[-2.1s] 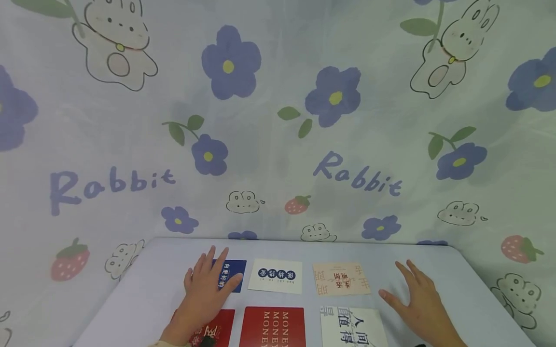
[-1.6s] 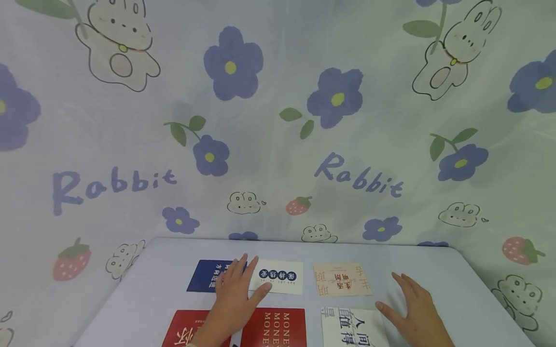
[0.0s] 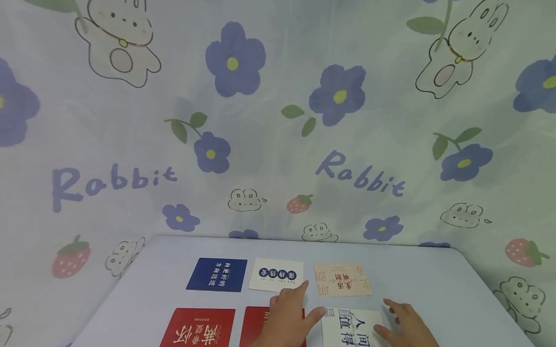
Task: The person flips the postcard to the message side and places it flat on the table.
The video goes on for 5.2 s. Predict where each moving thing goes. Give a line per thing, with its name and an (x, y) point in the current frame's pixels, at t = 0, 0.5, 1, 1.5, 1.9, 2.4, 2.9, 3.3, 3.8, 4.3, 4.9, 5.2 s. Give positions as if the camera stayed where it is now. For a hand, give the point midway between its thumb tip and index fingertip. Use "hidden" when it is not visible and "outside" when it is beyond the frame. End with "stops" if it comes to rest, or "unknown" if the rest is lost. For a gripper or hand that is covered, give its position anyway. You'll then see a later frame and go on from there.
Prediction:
white postcard with large blue Chinese characters: (354, 331) (354, 331) (354, 331) (354, 331) (354, 331) (354, 330) (354, 328) (354, 325) (354, 324) (355, 323) stops
left hand: (309, 298) (319, 316) (317, 319) (321, 326) (321, 328) (328, 332) (329, 327) (323, 321) (318, 315) (317, 312) stops
right hand: (372, 319) (372, 325) (376, 331) (377, 334) (376, 335) (373, 335) (377, 332) (377, 327) (377, 323) (379, 319) (380, 316) (381, 314)

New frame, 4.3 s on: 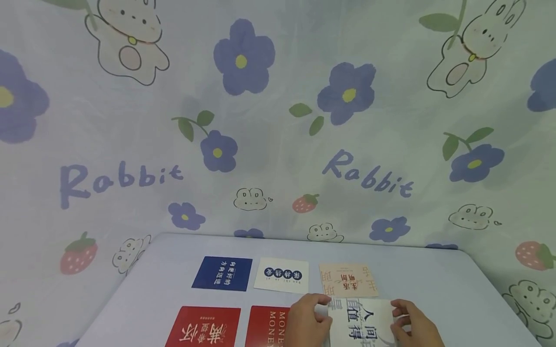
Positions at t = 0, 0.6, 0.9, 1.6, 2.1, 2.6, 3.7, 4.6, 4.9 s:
left hand: (323, 312) (323, 306) (323, 309) (325, 312) (325, 313) (324, 314) (326, 320) (326, 329) (326, 331)

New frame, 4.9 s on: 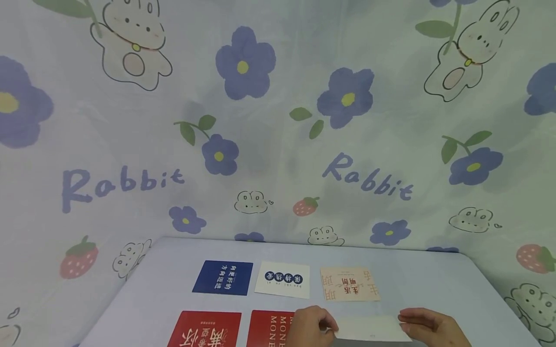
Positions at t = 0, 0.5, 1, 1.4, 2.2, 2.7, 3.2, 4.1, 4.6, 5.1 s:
white postcard with large blue Chinese characters: (368, 329) (366, 334) (364, 336) (363, 338) (361, 338) stops
left hand: (327, 335) (327, 338) (328, 341) (327, 343) (328, 344) (326, 338) (323, 320) (322, 287) (321, 276) (323, 278)
right hand: (392, 322) (390, 329) (387, 334) (386, 338) (385, 340) (386, 333) (379, 318) (370, 282) (366, 275) (362, 276)

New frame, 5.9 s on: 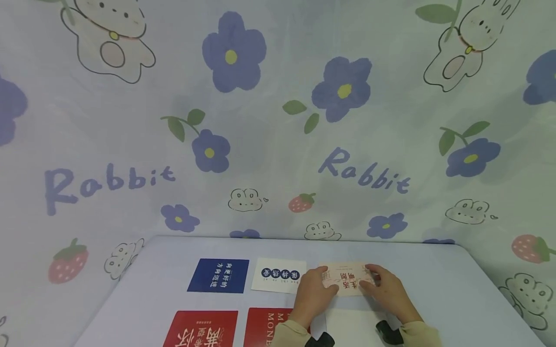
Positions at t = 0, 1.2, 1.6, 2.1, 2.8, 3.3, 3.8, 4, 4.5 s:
peach postcard with red Chinese characters: (347, 279) (347, 275) (347, 272) (346, 272) (347, 270) (348, 269) stops
left hand: (325, 279) (317, 273) (314, 270) stops
right hand: (356, 276) (366, 273) (367, 271) (369, 270) (370, 269) stops

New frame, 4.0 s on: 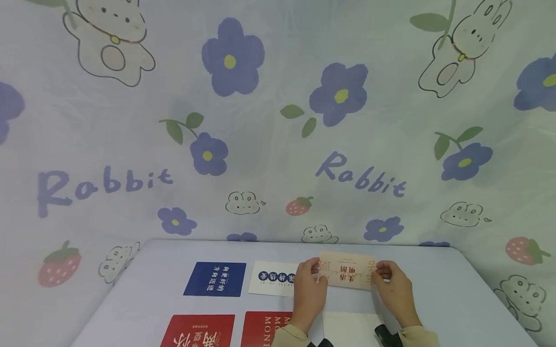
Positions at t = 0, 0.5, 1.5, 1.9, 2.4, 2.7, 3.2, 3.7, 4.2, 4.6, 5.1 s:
left hand: (314, 270) (314, 270) (310, 267) (312, 266) (313, 267) (313, 267) (315, 271) (316, 277) (316, 280) (315, 282) (315, 287)

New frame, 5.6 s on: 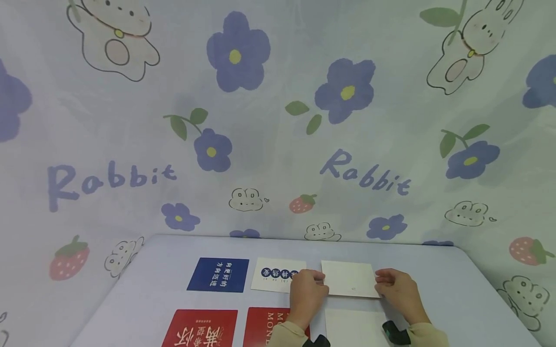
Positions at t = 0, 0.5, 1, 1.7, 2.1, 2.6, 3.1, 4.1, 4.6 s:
left hand: (317, 287) (318, 289) (319, 288) (317, 281) (311, 272) (299, 264) (284, 261) (258, 262) (259, 265)
right hand: (370, 283) (369, 285) (368, 286) (367, 280) (361, 279) (350, 278) (339, 273) (313, 268) (301, 271)

